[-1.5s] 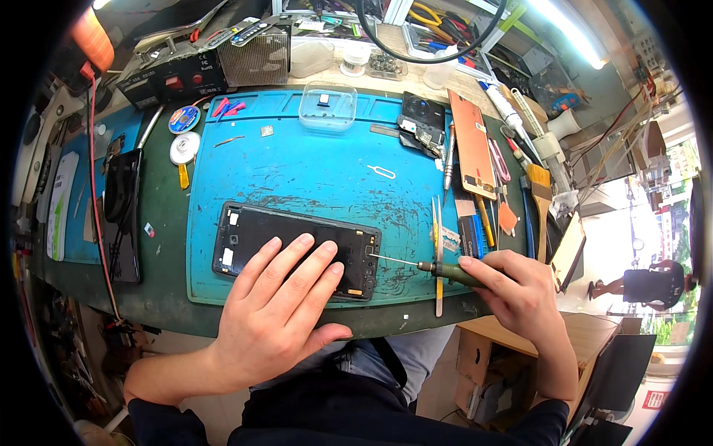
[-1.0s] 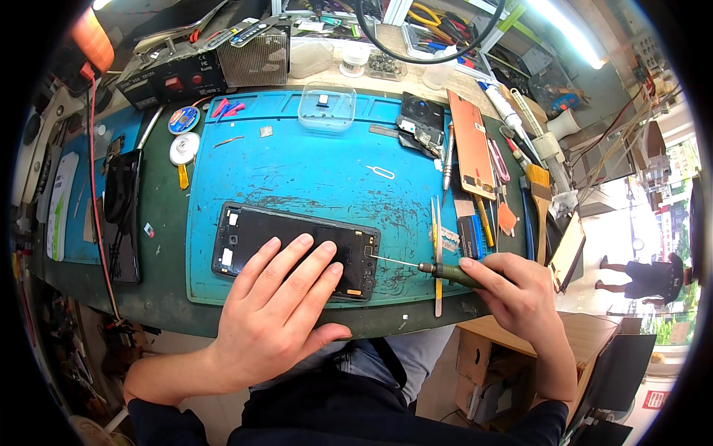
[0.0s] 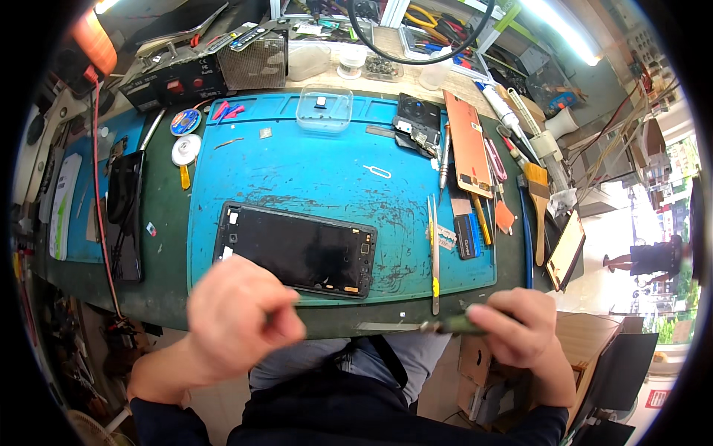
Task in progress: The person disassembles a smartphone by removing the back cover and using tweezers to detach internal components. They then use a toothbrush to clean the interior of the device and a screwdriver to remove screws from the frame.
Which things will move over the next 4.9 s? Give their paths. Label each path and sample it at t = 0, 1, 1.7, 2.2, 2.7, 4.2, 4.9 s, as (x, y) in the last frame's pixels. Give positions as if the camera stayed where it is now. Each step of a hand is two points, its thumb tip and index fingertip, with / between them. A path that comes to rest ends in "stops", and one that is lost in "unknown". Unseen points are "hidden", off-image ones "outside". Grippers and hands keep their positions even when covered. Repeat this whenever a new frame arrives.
green rotary tool with thin metal tip: (459, 324) (451, 275) (449, 274) (448, 276) (449, 275) (424, 406) (142, 360)
left hand: (285, 305)/(288, 305) (347, 332)/(336, 296) (347, 331)/(336, 296) unknown
right hand: (483, 322)/(463, 306) (475, 289)/(460, 262) (473, 289)/(457, 261) (472, 291)/(456, 263) (472, 289)/(455, 262) (448, 390)/(436, 399) (316, 392)/(300, 373)

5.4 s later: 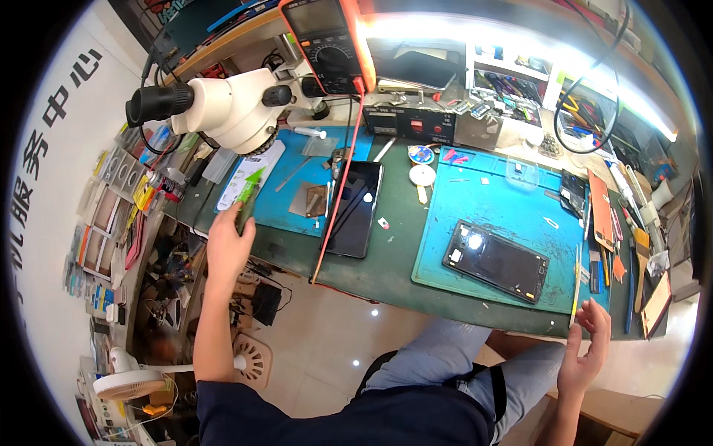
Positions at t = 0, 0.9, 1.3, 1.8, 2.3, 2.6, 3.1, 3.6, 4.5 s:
green rotary tool with thin metal tip: (244, 210) (267, 196) stops
blue toothbrush: (631, 285) (631, 285) (631, 285) (630, 276) (642, 279) (572, 280) (572, 298) (569, 280) (563, 295)
left hand: (251, 217)/(241, 201) (334, 247)/(331, 212) (459, 291)/(460, 255) (451, 286)/(453, 253) (462, 293)/(462, 259) (464, 297)/(465, 266) (462, 299)/(458, 268) stops
right hand: (578, 328)/(591, 301) (628, 304)/(638, 299) (637, 293)/(644, 289) (626, 297)/(634, 293) (637, 315)/(641, 296) (580, 321)/(582, 294) (586, 331)/(581, 304) (582, 320)/(579, 291) (572, 334)/(572, 306)

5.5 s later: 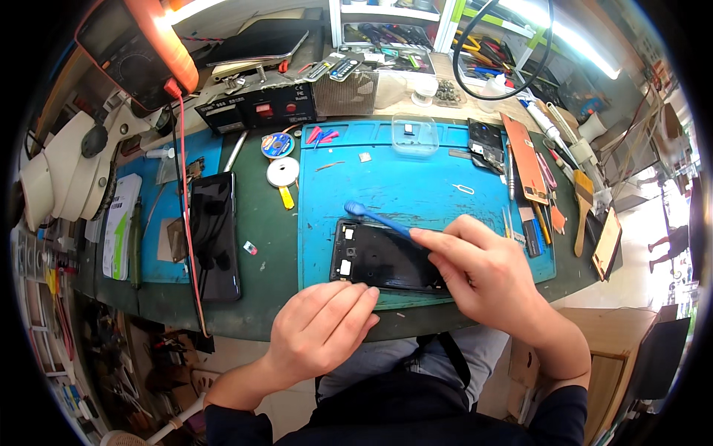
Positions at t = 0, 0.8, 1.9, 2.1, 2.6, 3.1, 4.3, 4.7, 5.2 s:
blue toothbrush: (399, 229) (400, 219) (395, 228) (421, 231) (396, 227) (428, 229) (564, 222) stops
metal tweezers with yellow band: (509, 229) (509, 229) (509, 229) (509, 229) (509, 229) (509, 229) (509, 229) (531, 250) (514, 254)
left hand: (372, 312)/(371, 291) (373, 314)/(370, 292) (370, 312)/(368, 292) (371, 312)/(369, 292) (376, 315)/(370, 295) (377, 319)/(371, 297) (362, 315)/(366, 290) (402, 326)/(400, 282) (407, 333)/(394, 290)
right hand: (436, 264)/(413, 240) (454, 253)/(423, 229) (455, 248)/(424, 235) (469, 253)/(440, 238) (463, 251)/(433, 233) (485, 247)/(455, 233) (514, 265)/(519, 231) (522, 269)/(508, 244) (491, 259)/(478, 242)

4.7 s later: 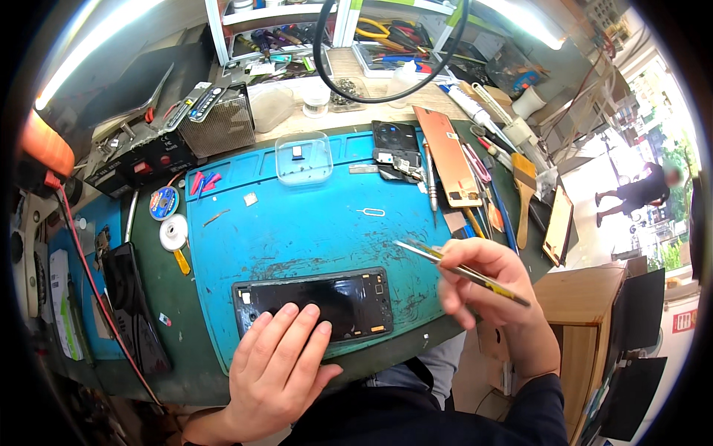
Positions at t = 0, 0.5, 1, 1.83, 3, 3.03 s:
metal tweezers with yellow band: (463, 272) (444, 278) (442, 278) (423, 276) (363, 279) (363, 281)
left hand: (333, 368)/(318, 328) (341, 375)/(317, 332) (338, 375)/(315, 333) (339, 376)/(320, 331) (346, 373)/(333, 325) (346, 373)/(333, 326)
right hand: (455, 294)/(434, 268) (418, 284)/(398, 270) (415, 285)/(396, 269) (388, 281)/(371, 269) (317, 285)/(300, 271) (316, 285)/(297, 271)

